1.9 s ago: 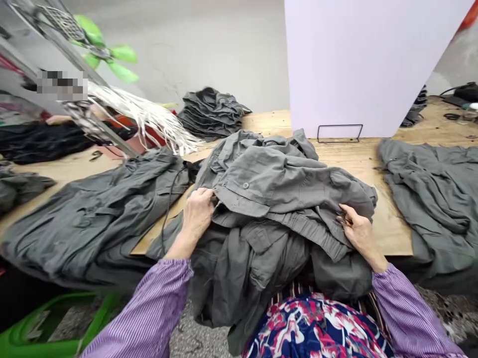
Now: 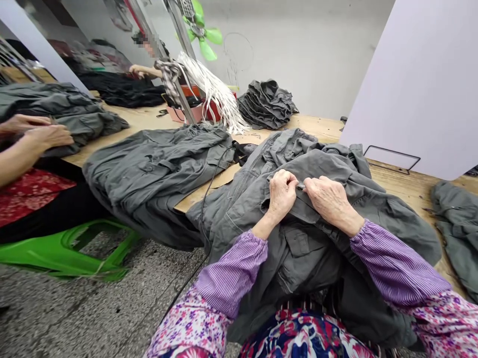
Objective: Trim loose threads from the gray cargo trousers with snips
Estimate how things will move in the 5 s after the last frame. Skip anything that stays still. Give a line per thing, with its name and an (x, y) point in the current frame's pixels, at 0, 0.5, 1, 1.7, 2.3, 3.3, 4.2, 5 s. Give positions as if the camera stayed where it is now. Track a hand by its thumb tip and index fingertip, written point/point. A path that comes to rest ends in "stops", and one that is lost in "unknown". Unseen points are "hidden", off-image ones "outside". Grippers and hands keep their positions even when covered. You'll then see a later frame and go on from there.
gray cargo trousers: (329, 184) (326, 191) (322, 190) (317, 191) (319, 187) (316, 192) (339, 189) (344, 197)
small thread snips: (303, 186) (293, 200) (294, 218) (337, 176) (335, 176) (339, 181) (343, 218) (367, 218)
left hand: (294, 182)/(294, 187) (286, 208)/(280, 207) (279, 207)/(274, 207) (283, 206)/(278, 199) (287, 200)/(290, 205) (278, 214)/(275, 222) (325, 187)/(319, 181) (330, 201)/(325, 188)
right hand: (306, 189)/(310, 192) (299, 200)/(296, 203) (296, 221)/(296, 213) (329, 176)/(333, 181) (328, 177)/(336, 183) (331, 182)/(334, 183) (337, 206)/(329, 198) (355, 218)/(356, 206)

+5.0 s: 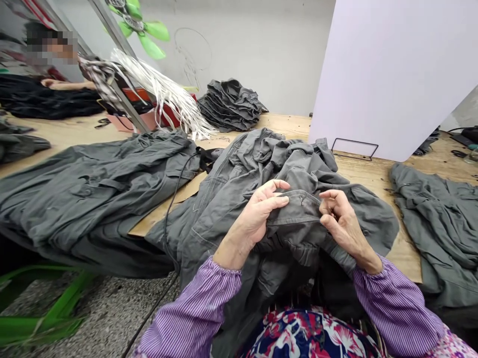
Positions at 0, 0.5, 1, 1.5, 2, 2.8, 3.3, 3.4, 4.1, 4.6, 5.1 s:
gray cargo trousers: (306, 194) (312, 193) (317, 191) (314, 200) (315, 197) (319, 197) (317, 197) (317, 198) (316, 199) (312, 199) (311, 201)
small thread snips: (329, 210) (313, 210) (333, 217) (306, 284) (331, 266) (349, 233) (330, 232) (329, 233) (338, 241) (333, 246) (332, 244)
left hand: (291, 200)/(288, 188) (302, 204)/(296, 190) (307, 208)/(300, 193) (275, 202)/(278, 196) (316, 213)/(312, 214) (324, 214)/(312, 213) (315, 218)/(304, 217) (315, 218)/(304, 219) (309, 244)/(310, 251) (312, 264)/(315, 269) (306, 263)/(314, 269)
right hand: (317, 212)/(319, 200) (316, 217)/(314, 215) (318, 215)/(317, 204) (295, 290)/(297, 294) (322, 256)/(323, 263) (332, 225)/(333, 235) (330, 239)/(325, 236) (329, 237)/(325, 237) (325, 244)/(324, 234) (319, 241)/(322, 250) (334, 249)/(332, 242)

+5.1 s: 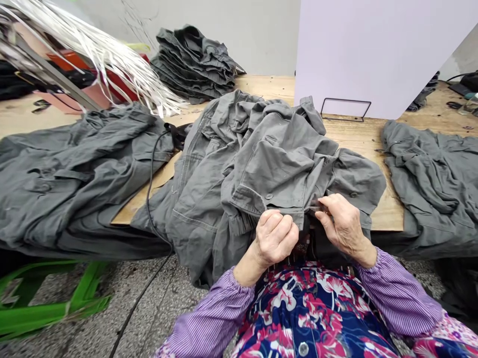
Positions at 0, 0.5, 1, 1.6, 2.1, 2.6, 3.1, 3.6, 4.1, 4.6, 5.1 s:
gray cargo trousers: (293, 167) (293, 168) (293, 169) (294, 169) (292, 169) (292, 170) (292, 168) (290, 166) (292, 165) (293, 165) (296, 155)
small thread snips: (317, 208) (313, 209) (313, 207) (312, 205) (312, 207) (309, 206) (309, 212) (319, 202) (333, 209) (312, 208) (333, 215)
left hand: (291, 228)/(299, 233) (292, 229)/(297, 232) (293, 232)/(298, 233) (293, 232)/(299, 234) (293, 232)/(298, 234) (292, 232)/(298, 233) (295, 228)/(299, 227) (300, 213)/(305, 214) (303, 215)/(303, 216) (301, 218)/(306, 220) (272, 154)/(272, 157)
right hand: (318, 213)/(316, 206) (314, 213)/(311, 213) (315, 212)/(315, 211) (316, 206)/(314, 206) (315, 211)/(316, 211) (311, 210)/(312, 212) (310, 214)/(314, 217) (307, 203)/(302, 199) (319, 208)/(321, 212) (316, 209)/(317, 210) (315, 226)/(329, 207)

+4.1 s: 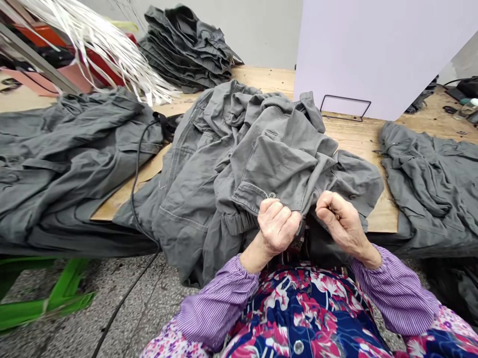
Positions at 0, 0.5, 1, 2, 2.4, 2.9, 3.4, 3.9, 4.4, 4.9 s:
gray cargo trousers: (290, 164) (290, 164) (293, 153) (301, 162) (306, 162) (295, 163) (293, 168) (294, 169) (294, 170) (289, 168)
small thread snips: (332, 212) (309, 210) (330, 216) (356, 229) (360, 232) (367, 236) (359, 222) (324, 235) (342, 221) (335, 224)
left hand: (300, 218)/(300, 219) (297, 221)/(302, 222) (268, 152)/(268, 154) (337, 216)/(331, 212) (336, 216)/(327, 214) (331, 221)/(332, 221) (321, 226)/(318, 214) (310, 213)/(303, 209) (311, 219)/(308, 218) (307, 214)/(313, 211)
right hand: (317, 211)/(318, 215) (314, 211)/(314, 212) (310, 227)/(325, 208) (350, 220)/(347, 212) (367, 243)/(374, 256) (350, 231)/(348, 222) (343, 227)/(350, 241) (317, 222)/(314, 215) (324, 213)/(329, 226) (336, 229)/(334, 218)

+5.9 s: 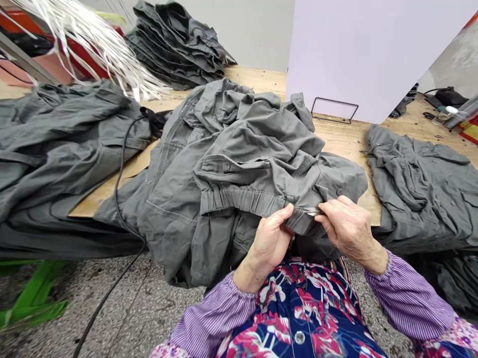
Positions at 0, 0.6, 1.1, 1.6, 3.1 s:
left hand: (293, 204)/(299, 204) (295, 206)/(298, 206) (294, 206)/(297, 206) (294, 206)/(298, 206) (295, 216)/(286, 203)
right hand: (317, 217)/(317, 214) (315, 218)/(317, 220) (315, 219)/(317, 219) (316, 219)/(317, 218) (307, 214)/(311, 218)

